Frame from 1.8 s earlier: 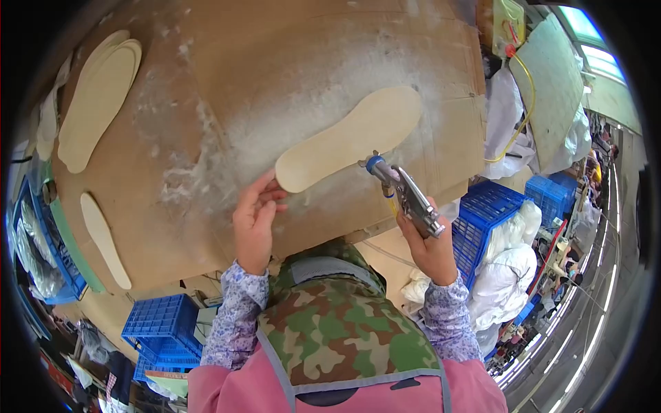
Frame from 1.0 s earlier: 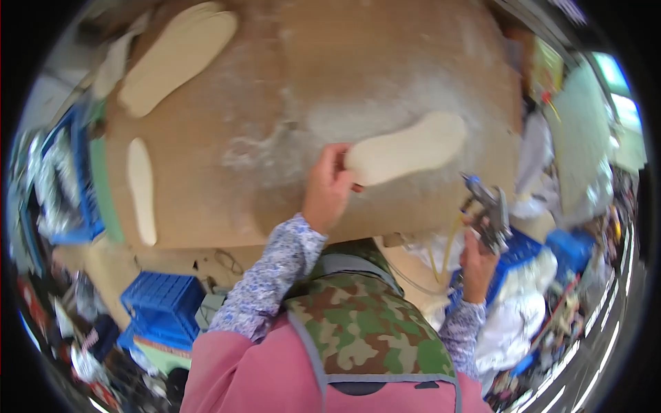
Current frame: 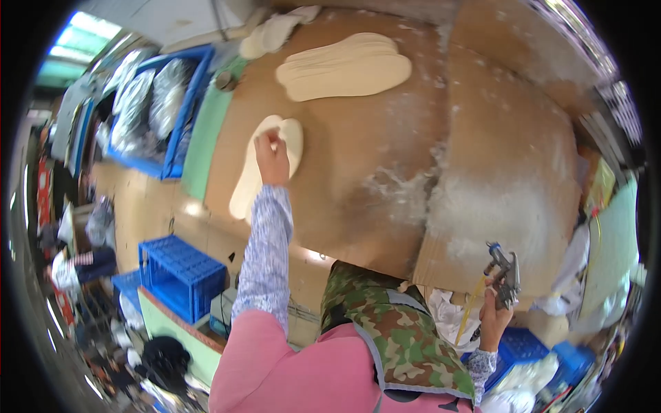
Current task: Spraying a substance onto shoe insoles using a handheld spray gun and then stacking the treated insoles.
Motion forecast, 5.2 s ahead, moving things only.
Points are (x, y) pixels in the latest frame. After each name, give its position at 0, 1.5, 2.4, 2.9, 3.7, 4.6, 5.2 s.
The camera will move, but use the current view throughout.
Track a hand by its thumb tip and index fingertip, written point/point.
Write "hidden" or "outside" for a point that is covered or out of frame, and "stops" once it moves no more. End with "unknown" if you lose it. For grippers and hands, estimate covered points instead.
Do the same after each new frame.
metal spray gun: (504, 275) (478, 255) (513, 253) (535, 254) (491, 272) (523, 277) (500, 256)
beige insole: (349, 77) (478, 221) (478, 226) (474, 226) (481, 224) (458, 205) (288, 171)
left hand: (277, 145)/(273, 134) (431, 221)/(425, 203) (435, 229)/(434, 206) (433, 229)/(433, 208) (437, 230)/(439, 209) (421, 215)/(423, 190) (248, 232)/(237, 224)
right hand: (489, 292)/(495, 280) (478, 278)/(485, 261) (508, 267)/(514, 259) (528, 266)/(533, 260) (485, 288)/(493, 278) (508, 294)/(519, 282) (491, 276)/(495, 264)

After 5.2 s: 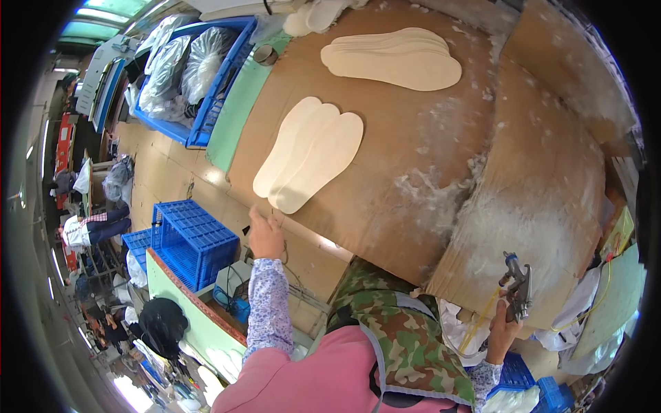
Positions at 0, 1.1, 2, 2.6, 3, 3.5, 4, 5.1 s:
metal spray gun: (516, 285) (512, 327) (487, 285) (514, 297) (530, 305) (518, 315) (493, 307) (528, 333)
beige insole: (393, 68) (544, 174) (500, 260) (495, 260) (492, 258) (494, 257) (500, 259) (502, 254)
left hand: (270, 214)/(259, 204) (515, 181)/(516, 169) (460, 239)/(462, 221) (462, 241)/(467, 227) (460, 238)/(464, 224) (460, 238)/(467, 224) (458, 244)/(470, 229) (468, 241)/(474, 220)
right hand: (504, 303)/(509, 292) (495, 336)/(500, 331) (482, 304)/(492, 293) (508, 310)/(516, 303) (521, 316)/(530, 311) (508, 327)/(518, 322) (486, 320)/(495, 314) (509, 341)/(519, 334)

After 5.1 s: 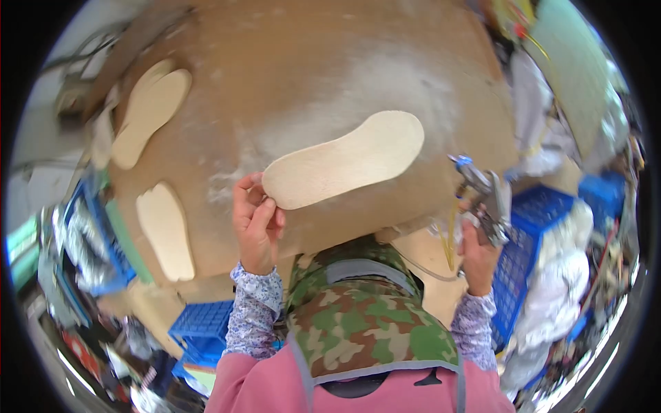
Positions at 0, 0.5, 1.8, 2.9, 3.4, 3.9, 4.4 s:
metal spray gun: (485, 198) (411, 196) (441, 219) (370, 193) (419, 169) (455, 164) (415, 197)
beige insole: (344, 162) (177, 237) (178, 228) stops
beige insole: (152, 117) (152, 117) (339, 100) (371, 148) (366, 150) stops
left hand: (269, 201)/(259, 178) (192, 298)/(180, 294) (207, 127)/(211, 114) (297, 184)/(288, 165) (290, 190)/(286, 170) (287, 189)/(282, 171) (284, 193)/(283, 171)
right hand: (465, 226)/(474, 208) (409, 229)/(408, 205) (426, 243)/(428, 228) (380, 214)/(383, 197) (424, 195)/(427, 175) (452, 188)/(460, 173) (416, 222)/(424, 205)

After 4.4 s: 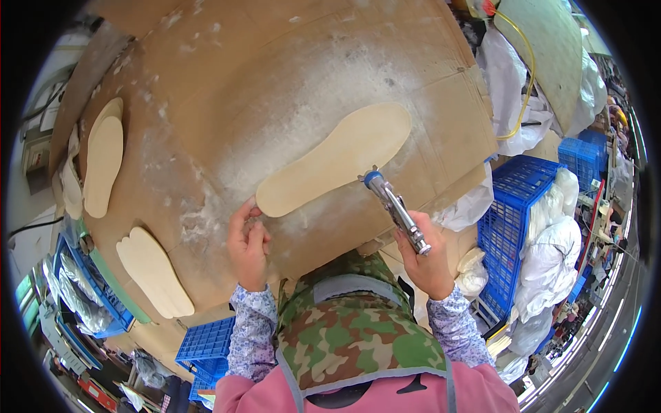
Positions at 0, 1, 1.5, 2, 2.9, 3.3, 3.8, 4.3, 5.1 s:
metal spray gun: (396, 211) (380, 218) (459, 176) (389, 180) (424, 214) (440, 208) (367, 234) (350, 219) (415, 162)
beige insole: (335, 161) (338, 156) (273, 196) (175, 266) stops
beige insole: (103, 166) (103, 166) (103, 166) (103, 166) (106, 159) (246, 154) (342, 154) stops
left hand: (257, 225)/(252, 201) (262, 220)/(252, 195) (212, 265)/(204, 239) (202, 317)/(194, 310) (93, 207)/(88, 210) (148, 219)/(138, 202) (272, 217)/(255, 196) (279, 222)/(260, 198) (275, 222)/(264, 199)
right hand: (400, 236)/(406, 218) (384, 245)/(388, 226) (444, 206)/(440, 196) (389, 208)/(382, 192) (415, 243)/(417, 231) (427, 238)/(428, 223) (377, 254)/(376, 230) (371, 245)/(361, 221) (420, 188)/(425, 168)

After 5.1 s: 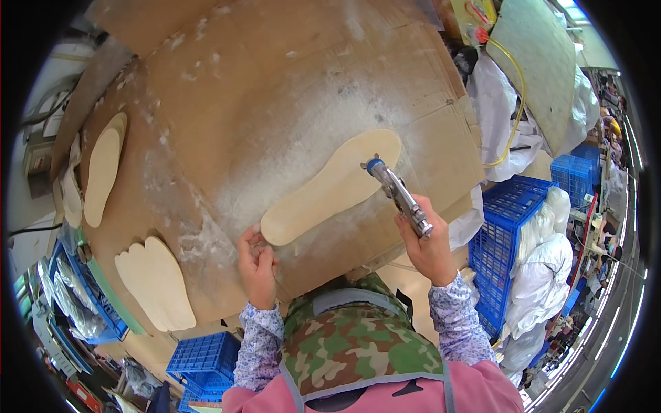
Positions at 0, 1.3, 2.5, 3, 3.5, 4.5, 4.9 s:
metal spray gun: (399, 196) (348, 267) (417, 214) (354, 232) (388, 249) (360, 262) (324, 264)
beige insole: (330, 187) (332, 184) (170, 284) (180, 278) stops
beige insole: (102, 177) (102, 177) (102, 177) (102, 177) (111, 161) (328, 189) (328, 190)
left hand: (267, 248)/(258, 226) (267, 249)/(262, 222) (177, 354)/(158, 337) (177, 316)/(164, 312) (103, 205)/(90, 207) (261, 242)/(245, 219) (265, 244)/(245, 222)
right hand: (403, 220)/(407, 202) (360, 288)/(357, 269) (408, 243)/(411, 216) (354, 258)/(351, 239) (378, 275)/(379, 258) (369, 283)/(366, 262) (340, 281)/(335, 264)

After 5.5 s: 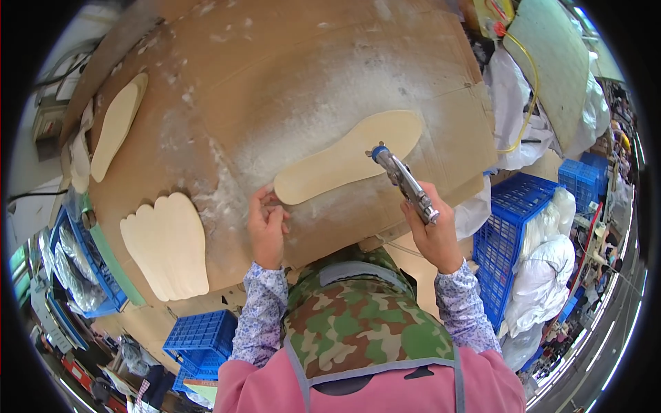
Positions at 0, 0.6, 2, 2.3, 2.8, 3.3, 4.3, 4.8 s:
metal spray gun: (404, 183) (441, 188) (449, 186) (457, 187) (380, 196) (396, 213) (406, 220) (334, 228)
beige insole: (349, 158) (345, 156) (349, 152) (267, 196) (198, 240) stops
beige insole: (115, 130) (115, 130) (115, 130) (115, 130) (115, 130) (126, 118) (341, 156) (340, 157)
left hand: (279, 207)/(272, 186) (274, 207)/(266, 188) (280, 194)/(276, 174) (210, 275)/(197, 249) (201, 300)/(185, 294) (107, 160)/(96, 161) (278, 190)/(265, 179) (272, 206)/(255, 185)
right hand: (408, 207)/(412, 190) (437, 210)/(444, 195) (440, 211)/(446, 198) (442, 212)/(448, 189) (377, 223)/(377, 210) (388, 240)/(390, 228) (405, 245)/(408, 224) (348, 247)/(346, 229)

